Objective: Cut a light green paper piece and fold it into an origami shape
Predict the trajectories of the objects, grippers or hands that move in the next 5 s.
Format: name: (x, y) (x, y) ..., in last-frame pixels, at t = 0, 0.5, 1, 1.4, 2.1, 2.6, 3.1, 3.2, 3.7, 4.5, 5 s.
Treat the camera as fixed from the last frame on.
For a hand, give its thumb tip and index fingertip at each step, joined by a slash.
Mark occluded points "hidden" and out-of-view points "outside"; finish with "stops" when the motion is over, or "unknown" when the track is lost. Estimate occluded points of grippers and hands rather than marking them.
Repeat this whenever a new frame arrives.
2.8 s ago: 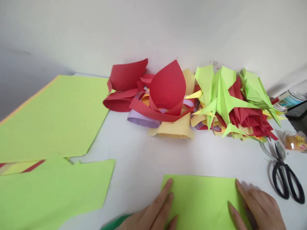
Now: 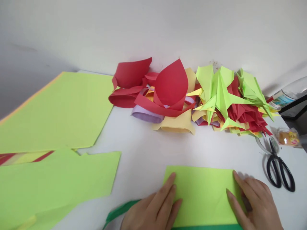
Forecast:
light green folded paper sheet: (201, 196) (202, 195) (201, 195) (201, 194) (204, 192) (203, 189) (204, 191) (204, 192) (200, 189) (199, 188) (202, 194)
right hand: (230, 195)/(234, 174) (231, 194)/(234, 175) (230, 194)/(233, 174) (226, 193)/(233, 173) (227, 191)/(233, 172) (220, 204)/(233, 171) (219, 213)/(233, 172) (220, 212)/(234, 172) (219, 211)/(234, 172) (216, 211)/(222, 174) (235, 206)/(242, 170)

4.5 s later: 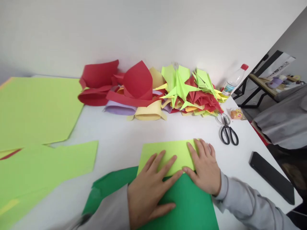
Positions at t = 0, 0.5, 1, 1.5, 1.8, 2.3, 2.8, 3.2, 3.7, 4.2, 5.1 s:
light green folded paper sheet: (170, 157) (172, 158) (172, 157) (169, 151) (165, 150) (159, 145) (161, 150) (163, 150) (178, 140) (180, 138) (181, 135)
left hand: (170, 203)/(184, 172) (145, 190)/(154, 182) (148, 187)/(149, 180) (168, 171)/(171, 164) (167, 167)/(171, 161) (158, 161)/(165, 155) (168, 167)/(174, 161) (173, 167)/(174, 163) (159, 155)/(159, 154) (151, 149)/(153, 147) (144, 146)/(149, 143)
right hand: (183, 167)/(188, 143) (199, 163)/(202, 137) (198, 164)/(200, 137) (178, 164)/(177, 164) (176, 163)/(177, 163) (196, 150)/(198, 153) (180, 163)/(176, 160) (181, 165)/(179, 162) (196, 149)/(191, 148) (198, 148)/(192, 146) (199, 147)/(191, 144)

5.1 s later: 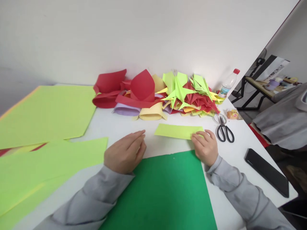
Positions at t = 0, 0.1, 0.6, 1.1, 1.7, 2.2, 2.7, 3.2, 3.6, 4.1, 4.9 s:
light green folded paper sheet: (179, 132) (172, 137) (159, 145) (152, 143) (172, 140) (171, 133) (168, 131) (160, 136) (167, 146) (176, 154) (175, 147)
left hand: (147, 140)/(150, 138) (159, 149)/(163, 145) (168, 162)/(175, 157) (166, 155)/(170, 153) (162, 154)/(167, 150) (146, 142)/(150, 139) unknown
right hand: (195, 142)/(188, 140) (188, 146)/(183, 145) (176, 156)/(174, 155) (182, 151)/(179, 149) (183, 151)/(182, 151) (193, 143)/(190, 143) (189, 145)/(187, 145) (179, 160)/(184, 161) (190, 149)/(187, 143) (183, 157)/(182, 151) (181, 152)/(181, 147)

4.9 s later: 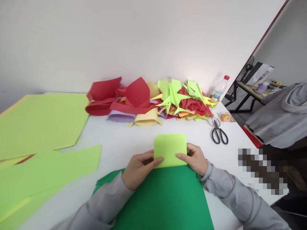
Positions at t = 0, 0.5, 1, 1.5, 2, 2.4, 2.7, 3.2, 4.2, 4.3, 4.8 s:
light green folded paper sheet: (170, 151) (170, 154) (169, 157) (170, 159) (171, 161) (169, 167) (169, 168) (169, 168) (167, 171) stops
left hand: (165, 159)/(168, 155) (163, 154)/(160, 148) (164, 155)/(162, 157) (164, 155)/(161, 159) (164, 157)/(163, 159) (160, 154)/(161, 157) (160, 153)/(162, 156) (159, 154)/(161, 157) (158, 155)/(159, 157) stops
right hand: (177, 156)/(177, 151) (179, 152)/(183, 143) (182, 148)/(181, 150) (183, 147)/(184, 153) (181, 149)/(182, 152) (179, 152)/(180, 156) (179, 152)/(180, 155) (179, 152)/(180, 156) (177, 154)/(178, 157) (177, 154)/(178, 157) (177, 154)/(175, 153)

